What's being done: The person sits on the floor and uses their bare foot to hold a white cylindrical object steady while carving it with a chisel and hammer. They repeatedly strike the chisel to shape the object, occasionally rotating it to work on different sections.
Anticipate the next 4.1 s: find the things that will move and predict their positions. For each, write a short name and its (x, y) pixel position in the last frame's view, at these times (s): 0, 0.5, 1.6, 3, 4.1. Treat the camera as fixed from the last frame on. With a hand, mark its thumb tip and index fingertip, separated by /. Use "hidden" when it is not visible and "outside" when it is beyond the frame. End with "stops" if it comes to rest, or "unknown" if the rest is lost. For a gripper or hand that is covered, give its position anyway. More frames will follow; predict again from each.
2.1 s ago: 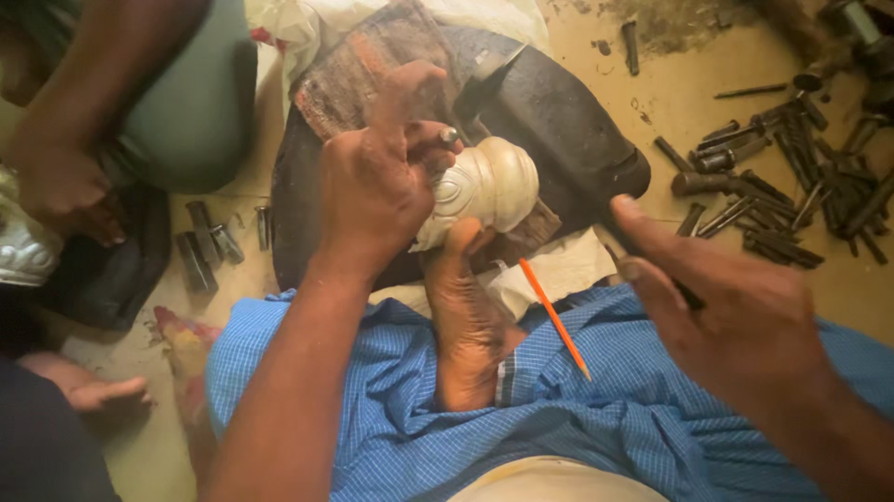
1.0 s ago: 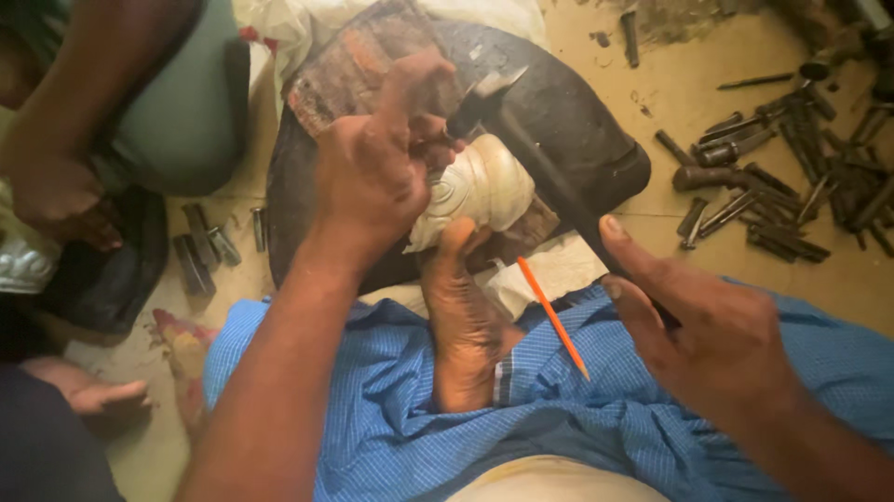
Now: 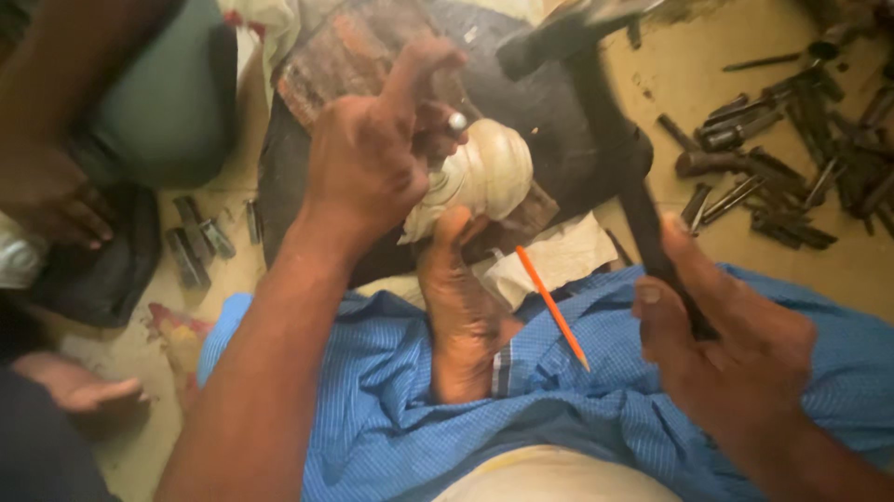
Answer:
black-handled hammer: (624, 170) (596, 197) (659, 199) (553, 199) (549, 204)
small metal chisel: (455, 125) (456, 131) (354, 124) (442, 136) (452, 144)
left hand: (441, 129)/(448, 54) (443, 130)/(457, 57) (381, 137)/(371, 105) (420, 154)/(439, 122) (436, 163)/(454, 133)
right hand: (631, 284)/(650, 223) (625, 294)/(641, 237) (656, 312)/(681, 255) (594, 292)/(608, 235) (600, 304)/(610, 255)

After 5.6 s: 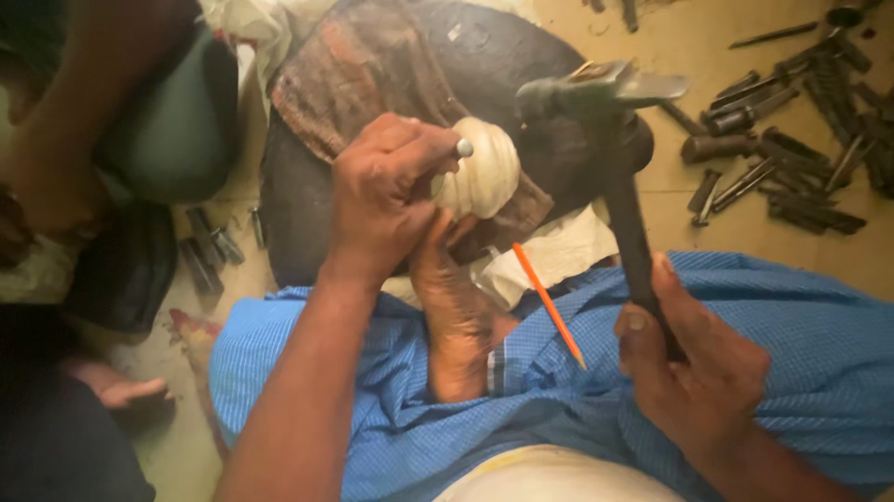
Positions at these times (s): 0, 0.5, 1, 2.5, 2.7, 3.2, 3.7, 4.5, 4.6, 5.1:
black-handled hammer: (622, 209) (610, 214) (613, 192) (456, 84) (464, 75) (470, 67) (511, 62) (650, 219) (655, 219) (713, 163)
small metal chisel: (460, 152) (464, 152) (335, 78) (334, 170) (344, 163) (351, 151) (347, 140) (286, 158) (305, 137) (408, 134)
white carved cylindrical object: (458, 174) (458, 174) (458, 174) (396, 183) (396, 185) (393, 185) (397, 178) (370, 188) stops
left hand: (426, 183)/(454, 145) (439, 172)/(459, 142) (352, 67)/(368, 68) (344, 173)/(349, 153) (348, 163)/(358, 138) (350, 150)/(362, 128) (345, 136)/(350, 118) (309, 163)/(299, 146) (325, 143)/(317, 127) (418, 138)/(406, 120)
right hand: (619, 308)/(638, 255) (613, 307)/(629, 258) (573, 246)/(577, 228) (482, 166)/(465, 111) (486, 156)/(463, 102) (496, 156)/(477, 97) (528, 152)/(529, 108) (648, 246)/(645, 224) (658, 248)/(653, 222) (768, 260)/(782, 191)

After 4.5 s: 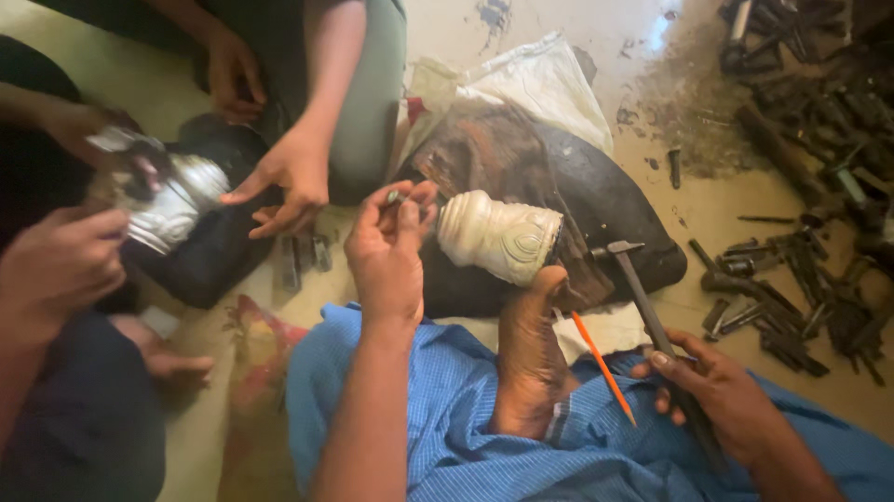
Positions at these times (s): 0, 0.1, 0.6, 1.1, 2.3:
black-handled hammer: (657, 335) (662, 335) (717, 298) (785, 218) hidden
small metal chisel: (395, 199) (425, 188) (509, 209) (512, 208) (524, 212)
left hand: (412, 209)/(410, 194) (440, 197)/(437, 184) (516, 214)/(511, 198) (519, 209)/(514, 198) (513, 226)/(518, 202)
right hand: (656, 356)/(649, 339) (666, 358)/(658, 339) (761, 383)/(768, 332) (869, 351)/outside unknown

